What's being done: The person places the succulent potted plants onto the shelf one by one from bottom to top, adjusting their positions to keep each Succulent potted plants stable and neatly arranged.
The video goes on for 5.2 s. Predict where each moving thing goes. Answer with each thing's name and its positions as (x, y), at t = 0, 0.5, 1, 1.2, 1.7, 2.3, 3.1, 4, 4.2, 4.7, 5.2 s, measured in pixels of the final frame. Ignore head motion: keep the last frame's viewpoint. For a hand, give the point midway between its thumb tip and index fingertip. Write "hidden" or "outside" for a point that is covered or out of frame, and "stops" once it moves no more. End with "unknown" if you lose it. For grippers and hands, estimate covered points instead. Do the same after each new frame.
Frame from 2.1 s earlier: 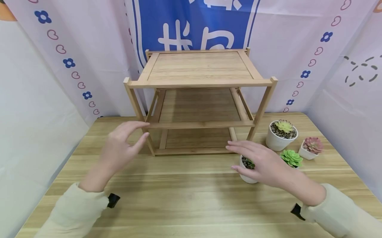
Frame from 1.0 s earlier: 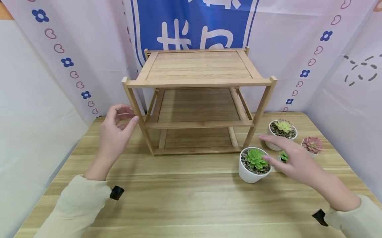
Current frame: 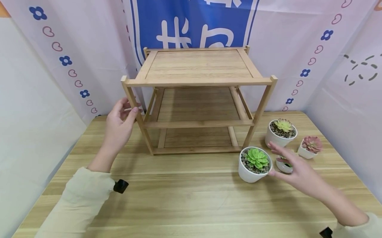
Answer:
green succulent in large white pot: (255, 165) (255, 165) (255, 165) (255, 165) (254, 164) (253, 164) (248, 162) (238, 159) (234, 159) (225, 158) (220, 157)
right hand: (263, 157) (260, 161) (253, 163) (251, 164) (250, 164) (249, 163) (245, 161) (235, 156) (231, 157) (222, 156) (217, 155)

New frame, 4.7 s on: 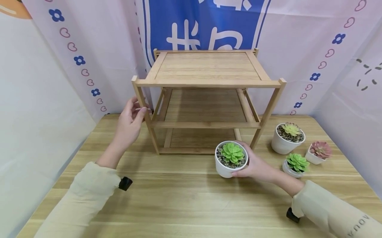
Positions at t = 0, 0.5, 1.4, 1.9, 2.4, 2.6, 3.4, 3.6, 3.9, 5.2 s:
green succulent in large white pot: (231, 159) (226, 158) (216, 156) (212, 155) (208, 152) (207, 149) (200, 147) (198, 147) (196, 146) (192, 140)
right hand: (227, 157) (222, 156) (213, 154) (208, 152) (204, 150) (203, 148) (197, 145) (195, 145) (192, 144) (185, 137)

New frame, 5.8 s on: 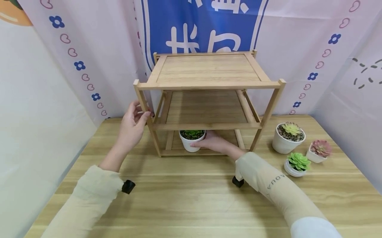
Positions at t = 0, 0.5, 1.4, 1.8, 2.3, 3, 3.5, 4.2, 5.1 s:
right hand: (186, 136) (185, 132) (179, 132) (180, 132) (179, 132) (185, 134) (189, 136) (193, 137) (195, 142)

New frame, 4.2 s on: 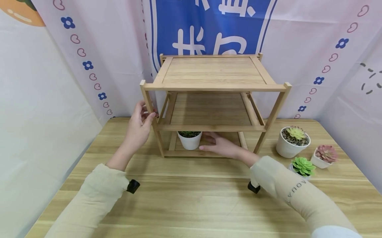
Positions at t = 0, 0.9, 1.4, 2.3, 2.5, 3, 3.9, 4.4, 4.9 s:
right hand: (197, 138) (199, 143) (202, 149) (215, 158) (218, 160) (225, 164) (234, 169) (241, 166) (247, 163)

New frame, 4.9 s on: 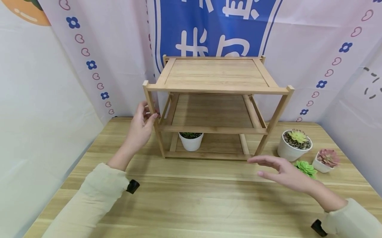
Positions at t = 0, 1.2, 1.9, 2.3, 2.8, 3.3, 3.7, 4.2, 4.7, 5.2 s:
right hand: (248, 165) (275, 155) (291, 153) (295, 155) (298, 162) (301, 168) (303, 169) (304, 170) (303, 172) (306, 174)

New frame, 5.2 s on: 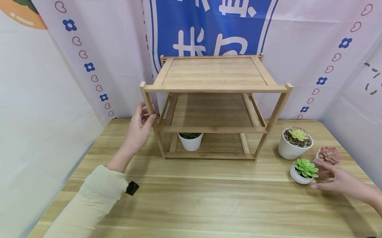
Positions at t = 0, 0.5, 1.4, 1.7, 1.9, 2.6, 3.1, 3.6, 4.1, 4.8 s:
green succulent in small white pot: (304, 172) (304, 172) (304, 172) (304, 171) (303, 170) (300, 165) (298, 161) (293, 159) (288, 158) (278, 159)
right hand: (307, 173) (304, 179) (299, 177) (299, 176) (298, 174) (295, 167) (293, 164) (289, 164) (283, 160) (274, 162)

